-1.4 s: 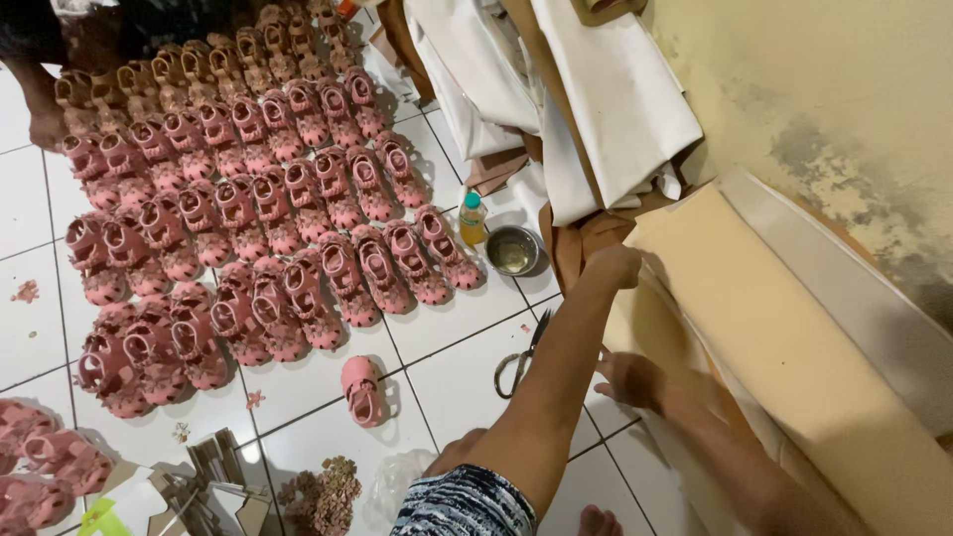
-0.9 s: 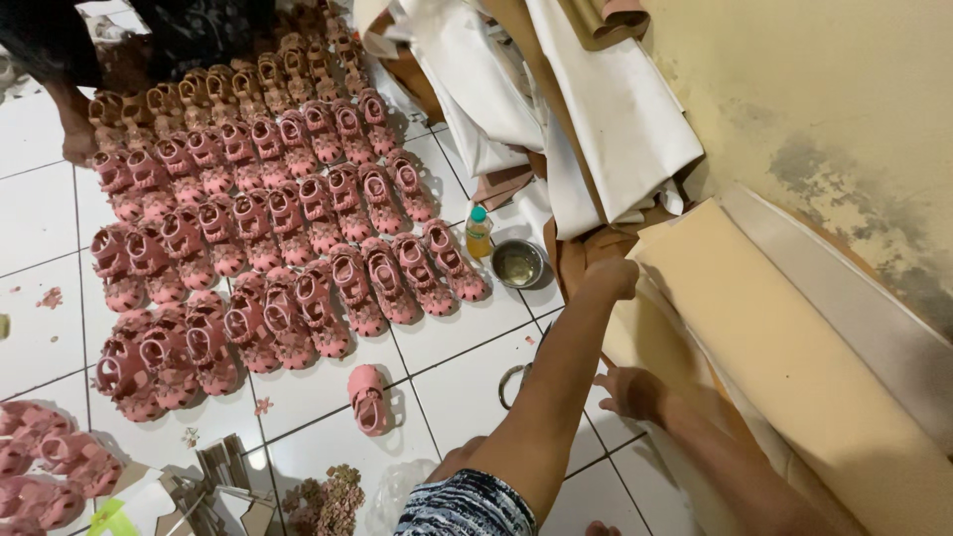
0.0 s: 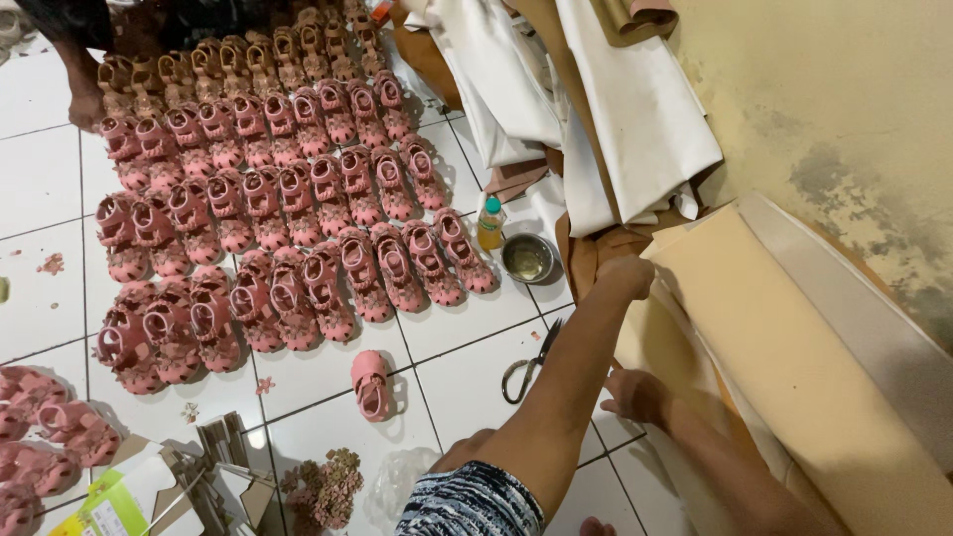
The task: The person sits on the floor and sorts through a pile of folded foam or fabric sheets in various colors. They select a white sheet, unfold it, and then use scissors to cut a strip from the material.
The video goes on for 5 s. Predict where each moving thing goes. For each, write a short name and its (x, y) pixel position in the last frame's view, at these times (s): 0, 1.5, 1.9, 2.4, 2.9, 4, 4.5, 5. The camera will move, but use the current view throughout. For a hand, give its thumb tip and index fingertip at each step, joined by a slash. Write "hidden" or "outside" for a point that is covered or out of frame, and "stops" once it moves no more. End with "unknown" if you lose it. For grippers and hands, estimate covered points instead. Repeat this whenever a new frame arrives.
cream foam sheet: (789, 365) (809, 366) (812, 367) (806, 362) (773, 357) (758, 267) stops
left hand: (635, 289)/(641, 284) (670, 299)/(668, 245) (672, 295)/(673, 284) (681, 247)/(679, 247) (712, 241)/(703, 234) (535, 137)/(534, 130) (551, 122)/(539, 114) (633, 59)/(619, 44)
right hand: (604, 409)/(597, 379) (630, 416)/(636, 397) (632, 419)/(620, 385) (604, 403)/(596, 377) (584, 359)/(583, 335) (565, 199)/(553, 170) (572, 129)/(566, 121) (617, 90)/(613, 86)

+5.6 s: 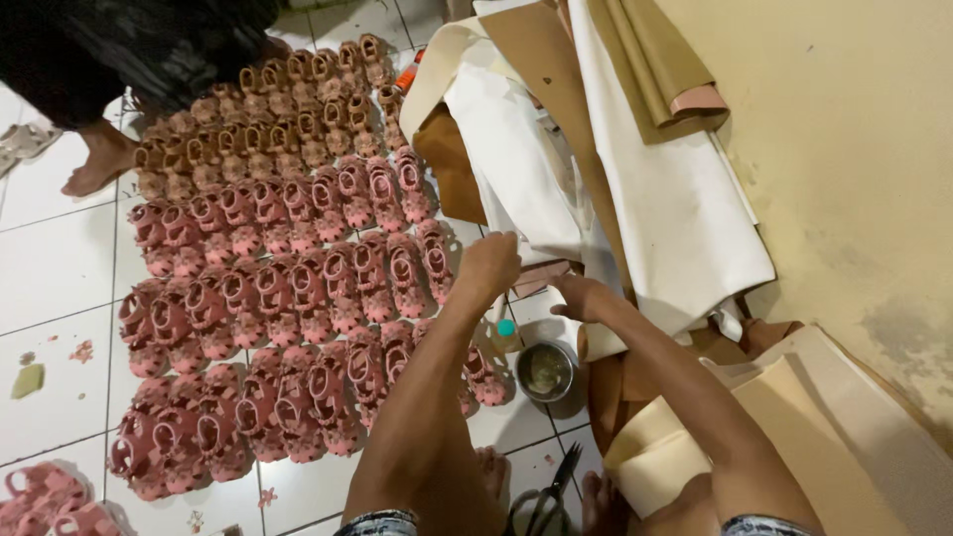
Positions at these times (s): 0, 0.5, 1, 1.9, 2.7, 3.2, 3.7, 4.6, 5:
stack of white and mixed fabric sheets: (618, 194) (601, 149) (659, 134) (668, 115) (617, 94) (649, 92) (657, 91) (626, 129) (667, 123)
ochre brown fabric sheet: (447, 164) (447, 164) (447, 164) (447, 164) (447, 164) (447, 164) (447, 164) (447, 164) (530, 185)
olive and pink folded sheet: (658, 67) (658, 67) hidden hidden (689, 48) hidden hidden (699, 79) hidden
left hand: (512, 257)/(508, 248) (551, 297)/(551, 287) (590, 305)/(587, 297) (569, 216)/(550, 211) (657, 162)/(652, 171) (542, 187)/(501, 180) (642, 128)/(634, 122) (623, 150)/(621, 149) (532, 196)/(504, 227)
right hand: (551, 312)/(550, 280) (570, 231)/(585, 177) (699, 188)/(759, 117) (724, 160)/(755, 150) (663, 181)/(704, 157) (692, 176)/(751, 149) (701, 172)/(758, 153) (641, 213)/(703, 157) (682, 174)/(763, 129)

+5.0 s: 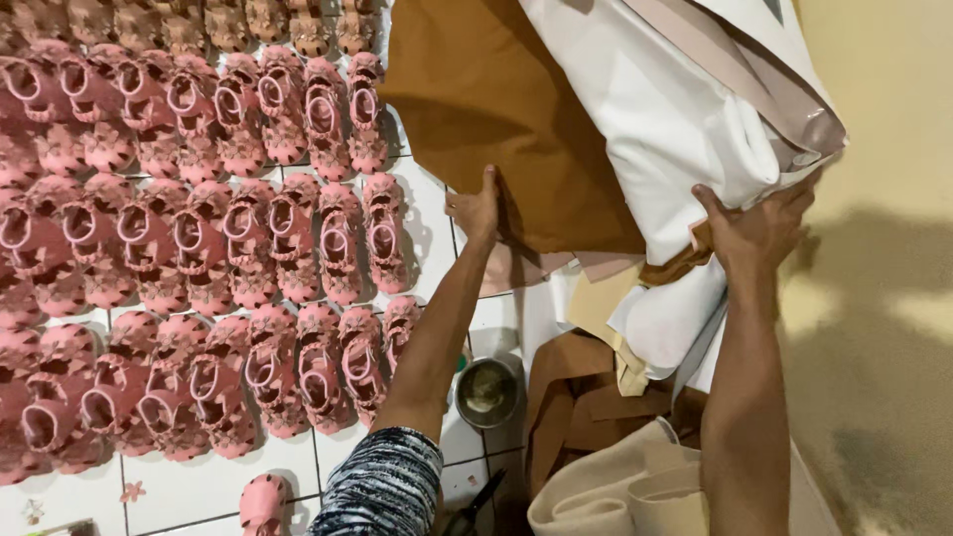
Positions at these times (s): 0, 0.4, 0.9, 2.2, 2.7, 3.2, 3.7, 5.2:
stack of white and mixed fabric sheets: (700, 119) (704, 94) (758, 73) (653, 154) (660, 123) (683, 111) (665, 106) (640, 221)
ochre brown fabric sheet: (499, 127) (513, 86) (590, 53) (486, 146) (505, 157) (553, 125) (540, 143) (448, 171)
olive and pink folded sheet: hidden hidden hidden (809, 111) (812, 74) hidden hidden (867, 178)
left hand: (491, 167)/(447, 196) (599, 144)/(596, 139) (678, 136)/(667, 97) (532, 257)/(536, 237) (455, 122)/(373, 118) (611, 65)/(609, 50) (534, 59)/(474, 67) (548, 243)/(513, 211)
right hand: (694, 198)/(823, 172) (704, 200)/(830, 167) (730, 178)/(777, 175) (645, 260)/(778, 223) (666, 258)/(786, 228) (671, 234)/(769, 206) (666, 239)/(772, 213) (773, 308)/(819, 269)

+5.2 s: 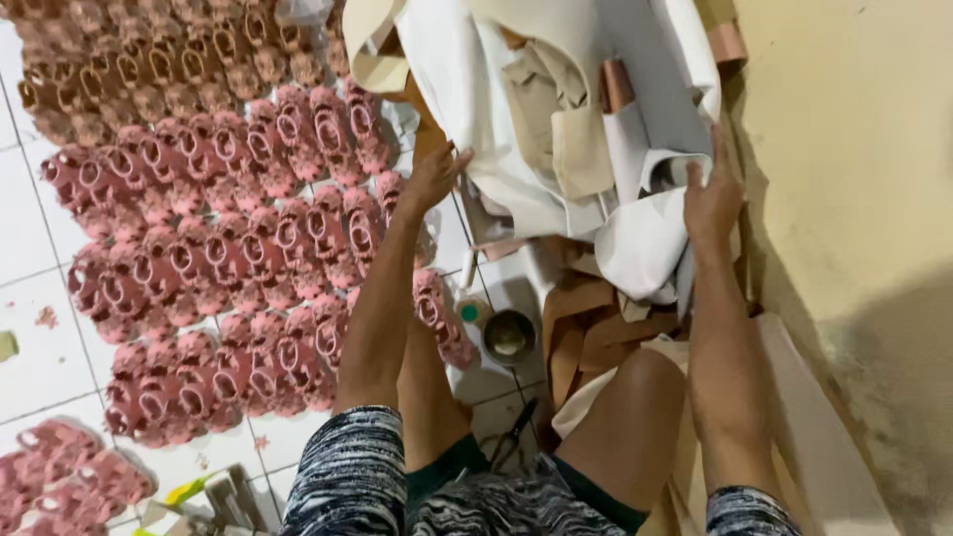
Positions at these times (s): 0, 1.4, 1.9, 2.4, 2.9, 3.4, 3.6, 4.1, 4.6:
stack of white and mixed fabric sheets: (558, 127) (603, 63) (641, 37) (591, 48) (650, 5) (654, 32) (655, 50) (625, 87) (625, 87)
olive and pink folded sheet: (724, 37) outside outside (565, 7) outside outside outside (701, 49) (701, 49)
left hand: (475, 160)/(453, 143) (627, 55)/(570, 35) (590, 10)/(551, 15) (584, 22)/(566, 46) (714, 47)/outside (656, 43)/(623, 22) (661, 43)/(627, 38) (657, 53)/(623, 38) outside
right hand: (680, 173)/(712, 129) outside (704, 16)/(704, 16) (671, 67)/(667, 42) outside outside outside outside outside

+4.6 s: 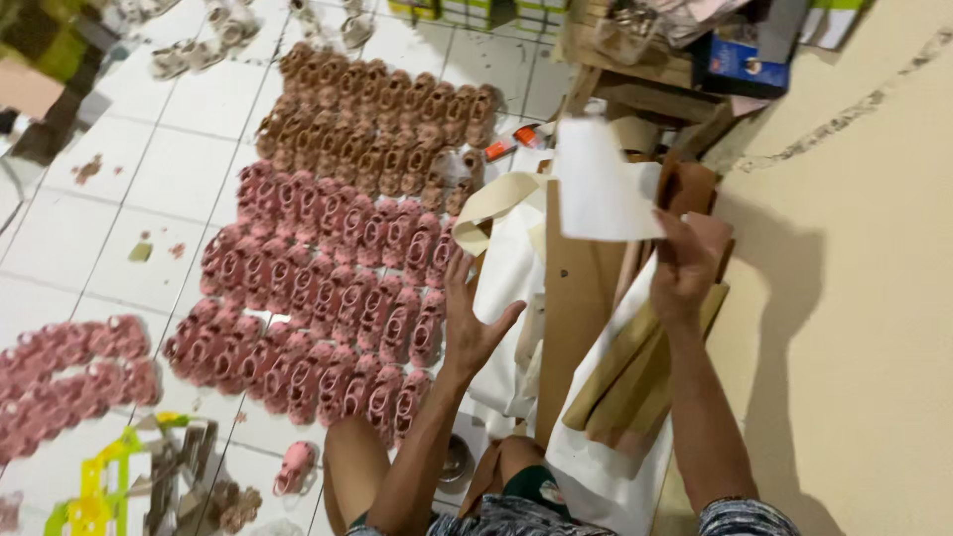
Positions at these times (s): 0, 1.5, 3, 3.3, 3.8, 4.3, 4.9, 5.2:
narrow folded white sheet: (603, 182) (264, 441) (167, 407) stops
left hand: (518, 305)/(467, 258) (206, 525)/(189, 508) (210, 523)/(216, 505) (232, 524)/(226, 512) (247, 513)/(242, 508) (282, 519)/(265, 494) (374, 410)/(373, 400) (471, 416)/(470, 391)
right hand: (665, 235)/(657, 212) (268, 524)/(273, 509) (216, 511)/(209, 500) (179, 523)/(185, 509) (187, 512)/(194, 498) (256, 462)/(261, 456) (528, 477)/(536, 471) (616, 449)/(654, 456)

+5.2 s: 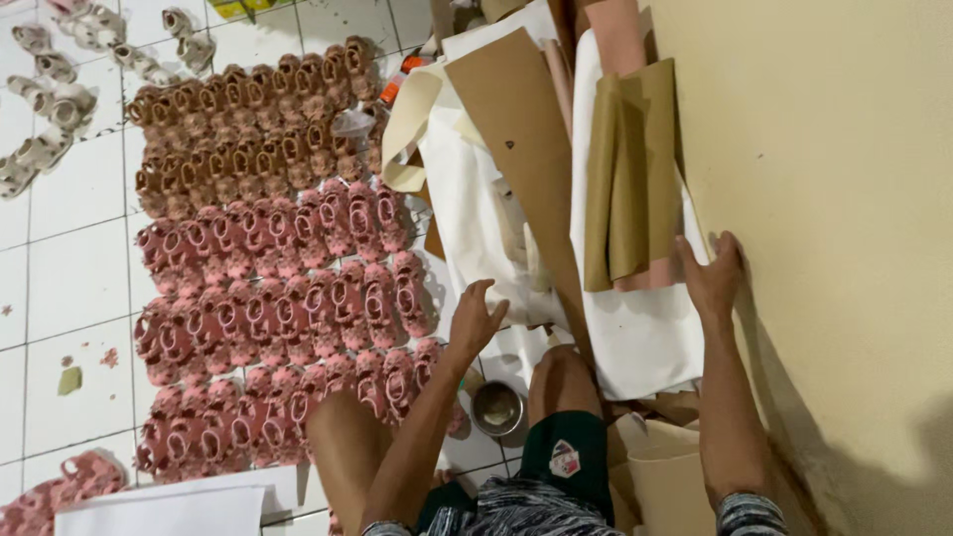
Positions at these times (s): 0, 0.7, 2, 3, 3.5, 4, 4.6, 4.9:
stack of white and mixed fabric sheets: (573, 208) (596, 203) (567, 218) (522, 257) (531, 284) (523, 268) (518, 235) (516, 243)
olive and pink folded sheet: (631, 171) (569, 139) (530, 110) (472, 143) (466, 163) (459, 173) (445, 184) (437, 187)
rolled brown leather sheet: hidden (637, 53) (637, 53) (582, 115) (517, 102) (511, 123) (457, 129) (454, 135)
left hand: (506, 303)/(490, 280) (589, 233)/(563, 228) (585, 253)/(516, 227) (519, 248)/(487, 243) (542, 241)/(475, 224) (530, 244)/(482, 234) (498, 259)/(477, 246) (493, 261)/(468, 248)
right hand: (678, 242)/(720, 229) (586, 265)/(590, 250) (617, 269)/(612, 274) (582, 292)/(596, 254) (554, 306)/(556, 284) (583, 241)/(578, 221) (527, 277)/(544, 246) (521, 275)/(536, 249)

